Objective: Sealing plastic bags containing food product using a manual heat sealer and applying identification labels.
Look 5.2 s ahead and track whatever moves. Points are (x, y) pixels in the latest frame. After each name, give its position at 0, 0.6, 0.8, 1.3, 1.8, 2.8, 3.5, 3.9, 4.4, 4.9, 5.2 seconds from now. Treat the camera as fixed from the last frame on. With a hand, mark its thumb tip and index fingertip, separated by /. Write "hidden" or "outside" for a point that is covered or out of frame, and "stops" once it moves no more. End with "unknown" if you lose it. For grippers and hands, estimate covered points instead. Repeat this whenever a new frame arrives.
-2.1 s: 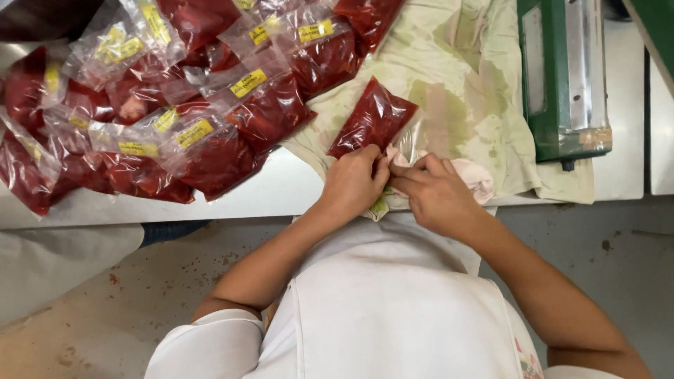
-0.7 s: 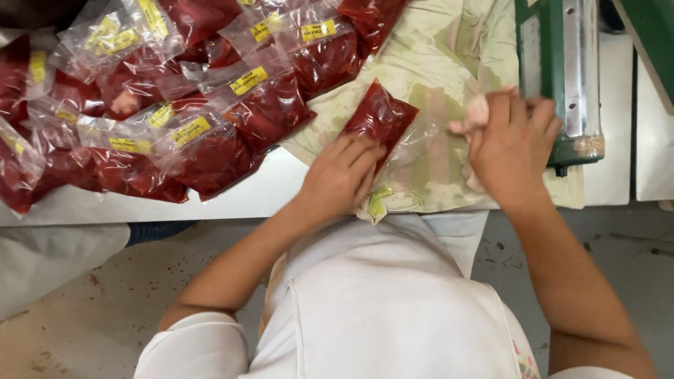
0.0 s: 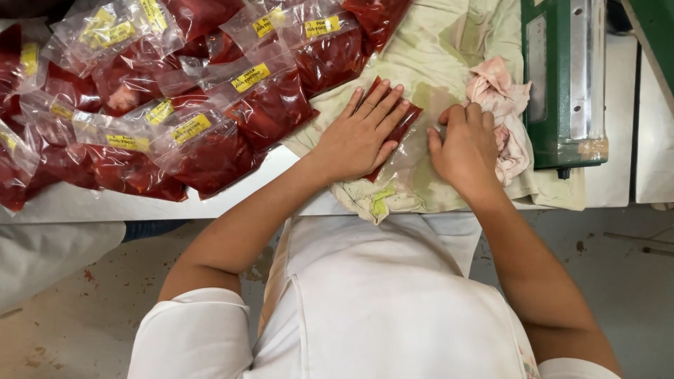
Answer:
clear bag of red food: (394, 132) (392, 133) (393, 136) (439, 130) (584, 66) (560, 58) (567, 57) (471, 90) (393, 124) stops
green heat sealer: (569, 80) (569, 80) (569, 80) (569, 80) (569, 80) (579, 56) (577, 54) (580, 49) (593, 54) stops
left hand: (396, 142)/(408, 103) (375, 133)/(377, 96) (377, 138)/(376, 109) (407, 123)/(422, 110) (562, 64)/(557, 48) (548, 55)/(536, 45) (562, 41)/(536, 33) (469, 72)/(450, 51) (337, 159)/(343, 134) (334, 154)/(346, 139) (362, 162)/(376, 151)
right hand: (431, 133)/(446, 125) (406, 155)/(413, 162) (400, 148)/(401, 159) (467, 139)/(459, 143) (658, 70)/(641, 71) (645, 100)/(646, 69) (664, 85)/(660, 52) outside outside outside outside

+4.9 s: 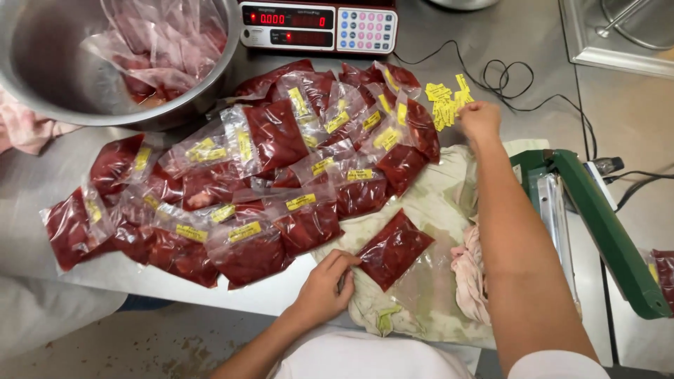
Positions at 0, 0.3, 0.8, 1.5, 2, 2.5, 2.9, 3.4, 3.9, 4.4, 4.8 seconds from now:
clear bag of red food: (400, 255) (402, 254) (399, 254) (402, 253) (403, 253) (403, 251) (400, 249) (414, 247) (490, 278) (526, 229) (517, 230)
green heat sealer: (563, 226) (563, 226) (563, 226) (563, 226) (563, 226) (563, 226) (563, 226) (563, 226) (563, 226) (557, 230) (546, 230)
yellow label: (462, 111) (461, 150) (455, 308) (413, 301) (415, 285) (417, 272) (417, 270) (424, 251) (528, 285) (562, 233) (553, 230)
left hand: (352, 273)/(363, 263) (375, 287)/(388, 279) (398, 296)/(395, 294) (403, 288)/(397, 290) (406, 290)/(401, 290) (411, 291)/(405, 288) (412, 294)/(406, 293) (397, 254)/(387, 229) (485, 278)/(483, 258) (530, 234)/(520, 215) (520, 231)/(511, 217)
right hand: (465, 113)/(461, 112) (485, 148)/(473, 143) (474, 302)/(469, 297) (422, 293)/(419, 290) (422, 271)/(438, 268) (424, 273)/(425, 272) (428, 263)/(420, 276) (425, 261)/(423, 268) (562, 326)/(564, 318) (641, 259)/(641, 238) (607, 281)/(603, 254)

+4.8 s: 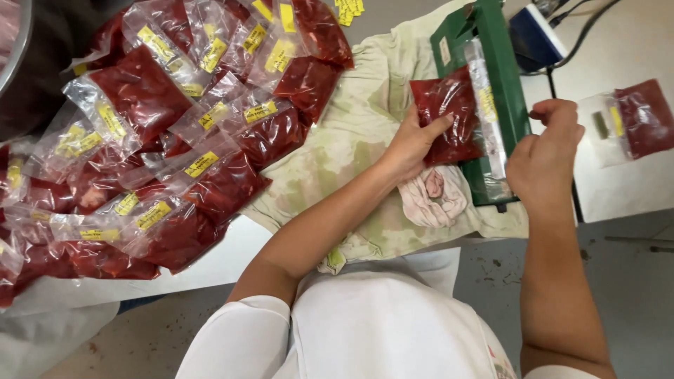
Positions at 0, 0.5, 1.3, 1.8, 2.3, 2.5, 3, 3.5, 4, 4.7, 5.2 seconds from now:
clear bag of red food: (458, 116) (461, 117) (453, 109) (378, 175) (602, 280) outside (673, 106) hidden hidden hidden hidden
yellow label: (488, 104) (489, 105) (481, 101) (415, 167) (658, 270) outside hidden hidden hidden hidden hidden
left hand: (451, 117)/(443, 104) (442, 118)/(436, 108) (447, 103)/(435, 87) (368, 175)/(354, 122) (345, 254)/(353, 207) (293, 232)/(300, 206) (267, 227)/(269, 203) (246, 231)/(243, 207) (36, 286)/(18, 278) (48, 264)/outside outside
right hand: (545, 144)/(538, 114) (541, 141)/(541, 113) (603, 94)/(601, 63) (430, 162)/(425, 171) (633, 271)/(627, 274) outside outside (537, 193)/(511, 190) (375, 202)/(366, 200) (374, 198)/(362, 196) (374, 195)/(362, 194)

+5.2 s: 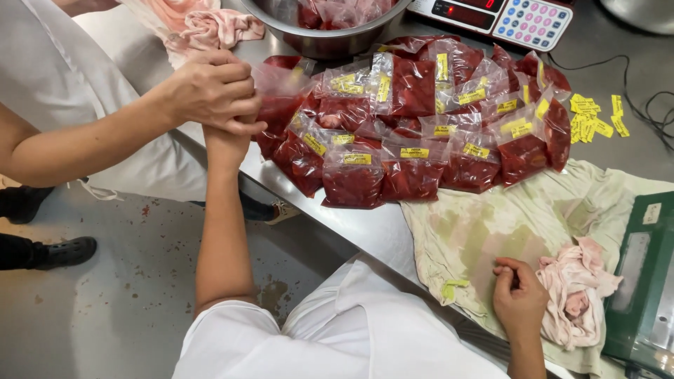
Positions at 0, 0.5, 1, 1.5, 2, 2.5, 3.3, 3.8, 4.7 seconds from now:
clear bag of red food: (276, 97) (367, 132) (507, 250) stops
left hand: (256, 93)/(252, 82) (353, 119)/(352, 119) (488, 236)/(485, 229) (497, 234)/(499, 225) (496, 225)/(493, 230) (493, 226)/(491, 230) (492, 229)/(496, 227) (499, 222)/(491, 221) (494, 220)/(491, 216)
right hand: (510, 271)/(499, 262) (505, 256)/(503, 244) (545, 260)/(545, 260) (561, 257)/(556, 253) (546, 257)/(542, 259) (544, 257)/(540, 258) (544, 275)/(568, 292) (545, 279)/(571, 264) (544, 287)/(567, 278)

